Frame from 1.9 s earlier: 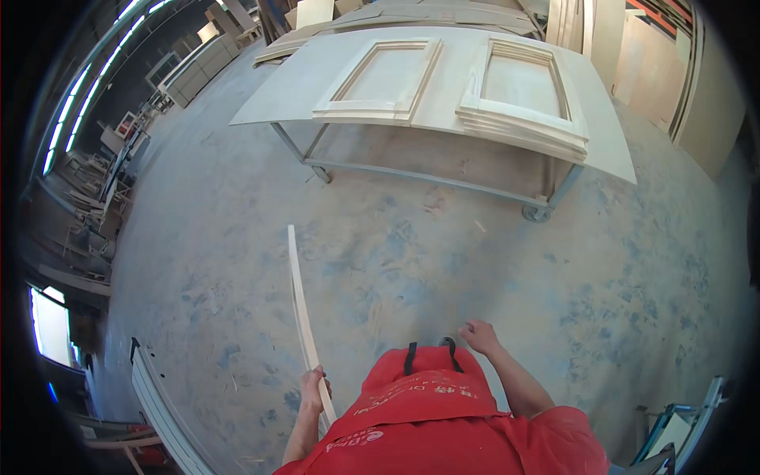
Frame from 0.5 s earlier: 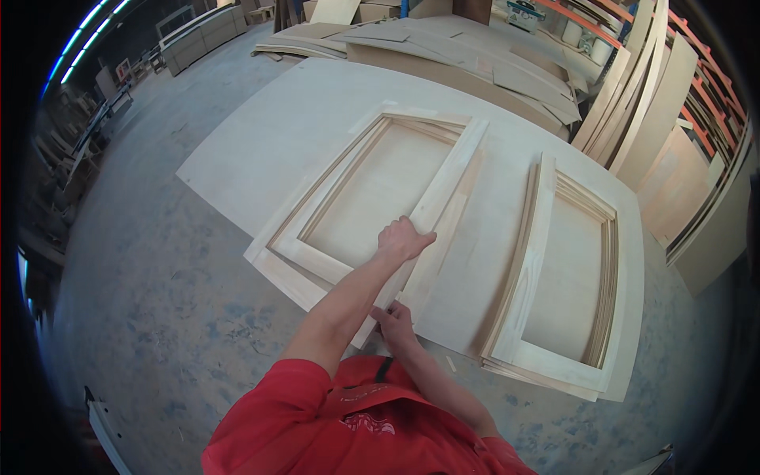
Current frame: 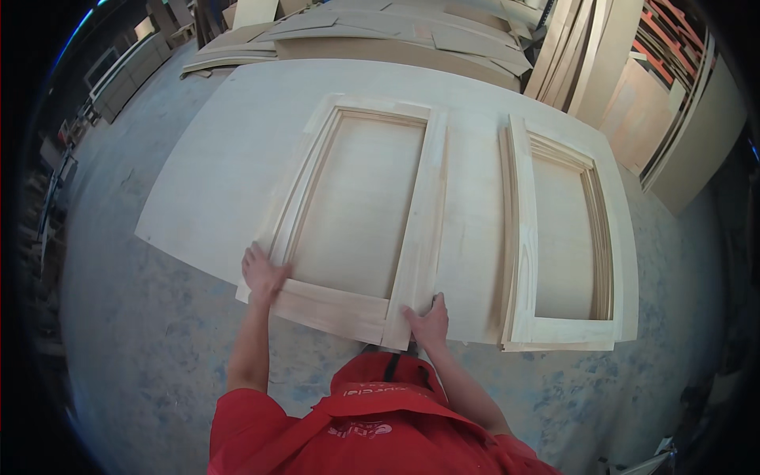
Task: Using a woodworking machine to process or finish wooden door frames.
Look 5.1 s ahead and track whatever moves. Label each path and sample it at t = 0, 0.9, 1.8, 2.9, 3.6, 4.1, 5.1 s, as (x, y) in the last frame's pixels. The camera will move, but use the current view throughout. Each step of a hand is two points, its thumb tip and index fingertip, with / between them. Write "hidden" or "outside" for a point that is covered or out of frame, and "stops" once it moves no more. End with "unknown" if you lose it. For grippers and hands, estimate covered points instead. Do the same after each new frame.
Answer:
light wooden door frame: (356, 208) (348, 189) (360, 186) (368, 239) (368, 239) (371, 292) (470, 384)
stack of wooden door frames: (356, 211) (356, 211) (356, 211) (356, 211) (356, 211) (371, 305) (468, 394)
light wooden door frame: (565, 232) (565, 232) (565, 232) (535, 276) (532, 293) (578, 465) (578, 465)
left hand: (287, 265)/(254, 244) (274, 238)/(257, 228) (269, 241)/(254, 218) (332, 343)/(320, 328) (314, 339)/(311, 331) (285, 363)/(293, 356) (351, 385)/(348, 379)
right hand: (406, 310)/(438, 296) (391, 275)/(414, 263) (386, 276)/(419, 264) (515, 315)/(525, 342) (511, 369)/(525, 373) (441, 362)/(440, 360) (444, 469)/(454, 462)

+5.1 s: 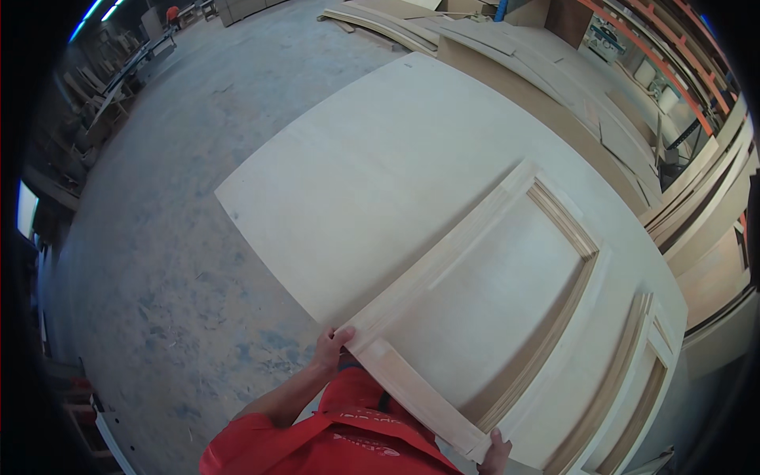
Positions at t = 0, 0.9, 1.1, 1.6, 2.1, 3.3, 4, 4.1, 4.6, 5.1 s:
light wooden door frame: (487, 297) (387, 119) (387, 119) (387, 119) (387, 119) hidden hidden hidden hidden hidden
stack of wooden door frames: (487, 303) (385, 124) (385, 124) (385, 124) (385, 124) hidden hidden hidden hidden hidden
light wooden door frame: (635, 398) (635, 398) (635, 398) (635, 398) (635, 398) (642, 361) hidden hidden hidden hidden
left hand: (351, 328)/(351, 330) (236, 178)/(226, 181) (269, 196)/(259, 179) (394, 258)/(404, 231) (441, 181)/(442, 173) (563, 275)/(554, 279) (664, 423)/(654, 423) (667, 438)/(659, 438) unknown
right hand: (489, 435)/(500, 427) (448, 279)/(466, 274) (532, 241)/(562, 179) unknown

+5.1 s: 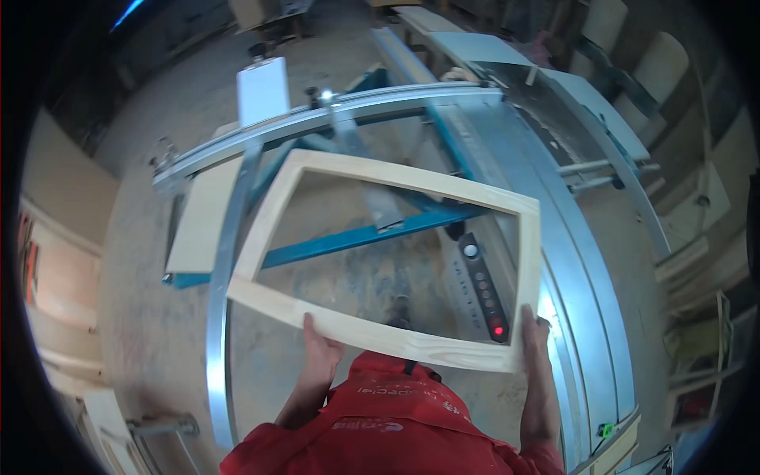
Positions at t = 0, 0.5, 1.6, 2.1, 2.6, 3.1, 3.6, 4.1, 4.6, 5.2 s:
light wooden door frame: (392, 255) (437, 139) (466, 100) (463, 109) (471, 97) (454, 97) (443, 90) (443, 131) (444, 135) (481, 85)
sliding saw table with crosscut fence: (552, 249) (527, 179) (513, 171) (516, 189) (508, 169) stops
left hand: (306, 314)/(322, 308) (388, 216)/(413, 218) (465, 182)/(479, 198) (453, 187)/(473, 205) (401, 171)/(379, 158) (379, 172)/(350, 165) (354, 128)/(336, 130) (339, 114)/(331, 123) (339, 114)/(332, 122) (424, 106)/(417, 91)
right hand: (527, 306)/(526, 319) (564, 214)/(577, 219) (579, 270)/(595, 276) (578, 298)/(594, 304) (574, 165)/(579, 173) (560, 150)/(566, 168) (559, 152)/(563, 168) (554, 146)/(557, 160) (556, 150)/(558, 163) (547, 147)/(554, 158)

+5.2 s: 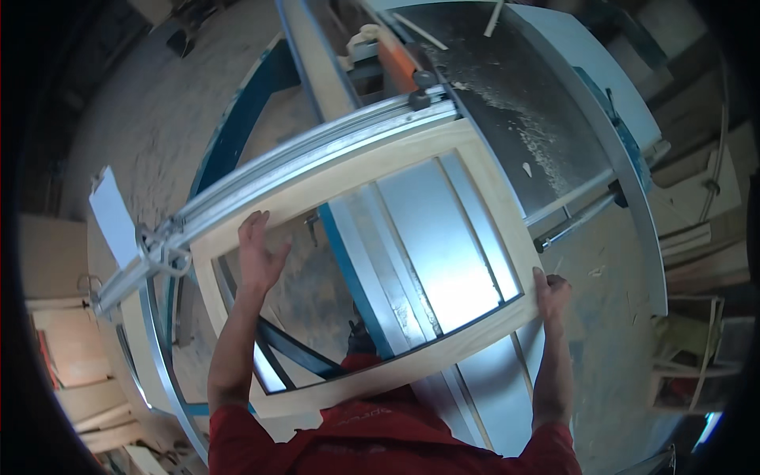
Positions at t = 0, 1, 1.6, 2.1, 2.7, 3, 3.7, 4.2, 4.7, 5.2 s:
light wooden door frame: (368, 267) (515, 215) (540, 199) (512, 207) (409, 267) (397, 266) (427, 219) (431, 214) (433, 213) (438, 213)
sliding saw table with crosscut fence: (445, 273) (491, 249) (503, 232) (496, 236) (475, 252) (475, 252) (465, 240) stops
left hand: (285, 235)/(265, 207) (421, 162)/(413, 111) unknown
right hand: (537, 270)/(543, 283) (577, 246)/(584, 251) (573, 238)/(583, 244) (569, 238)/(576, 245) (561, 261)/(559, 273) (561, 259)/(560, 274) (495, 277)/(504, 262) (494, 274)/(503, 261) stops

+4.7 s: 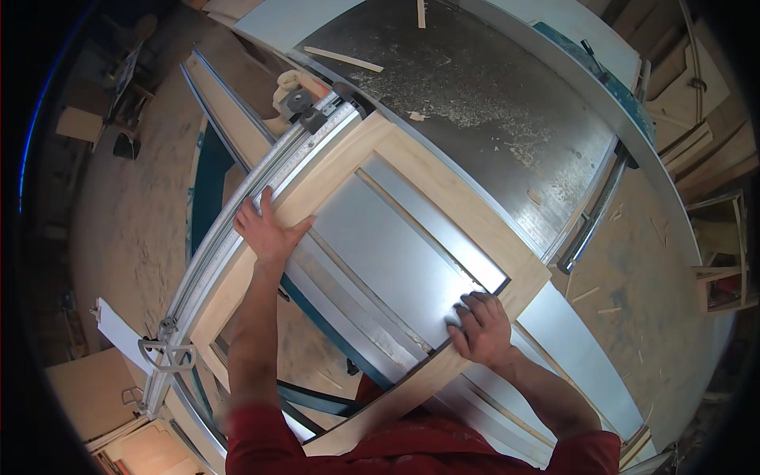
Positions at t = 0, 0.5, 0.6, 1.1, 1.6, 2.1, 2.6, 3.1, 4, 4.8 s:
light wooden door frame: (350, 291) (356, 289) (357, 291) (364, 285) (365, 289) (369, 288) (375, 284) (379, 286) (379, 285) (369, 290)
sliding saw table with crosscut fence: (410, 297) (416, 298) (418, 299) (424, 309) (425, 305) (433, 301) (432, 296) stops
left hand: (311, 219)/(267, 188) (311, 214)/(266, 182) (311, 214)/(267, 182) (307, 209)/(267, 178) (308, 206)/(267, 175) (306, 201)/(269, 171) (304, 197)/(267, 167) (304, 193)/(266, 164) stops
right hand: (454, 326)/(460, 308) (451, 325)/(458, 305) (452, 324)/(459, 304) (452, 320)/(459, 299) (450, 318)/(456, 298) (452, 315)/(457, 295) (450, 312)/(459, 293) (451, 309)/(459, 290) (450, 308)/(460, 288) (446, 313)/(459, 300)

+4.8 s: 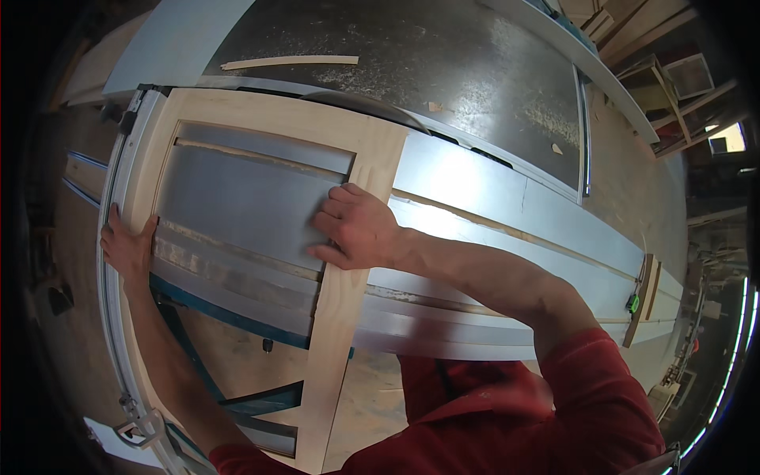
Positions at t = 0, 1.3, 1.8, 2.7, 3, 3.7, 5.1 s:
light wooden door frame: (237, 273) (243, 286) (254, 293) (320, 451) outside (595, 408) (434, 469)
sliding saw table with crosscut fence: (303, 243) (331, 231) (348, 244) (493, 396) (568, 397) (456, 243) (456, 243)
left hand: (150, 219)/(112, 204) (142, 222)/(100, 205) (152, 234)/(108, 219) outside outside (517, 453)/(507, 449) outside
right hand: (316, 250)/(324, 228) (356, 224)/(364, 181) (535, 86)/(521, 80) (583, 381)/(600, 360) (597, 387)/(613, 364) (605, 416)/(615, 396) (577, 403)/(587, 397)

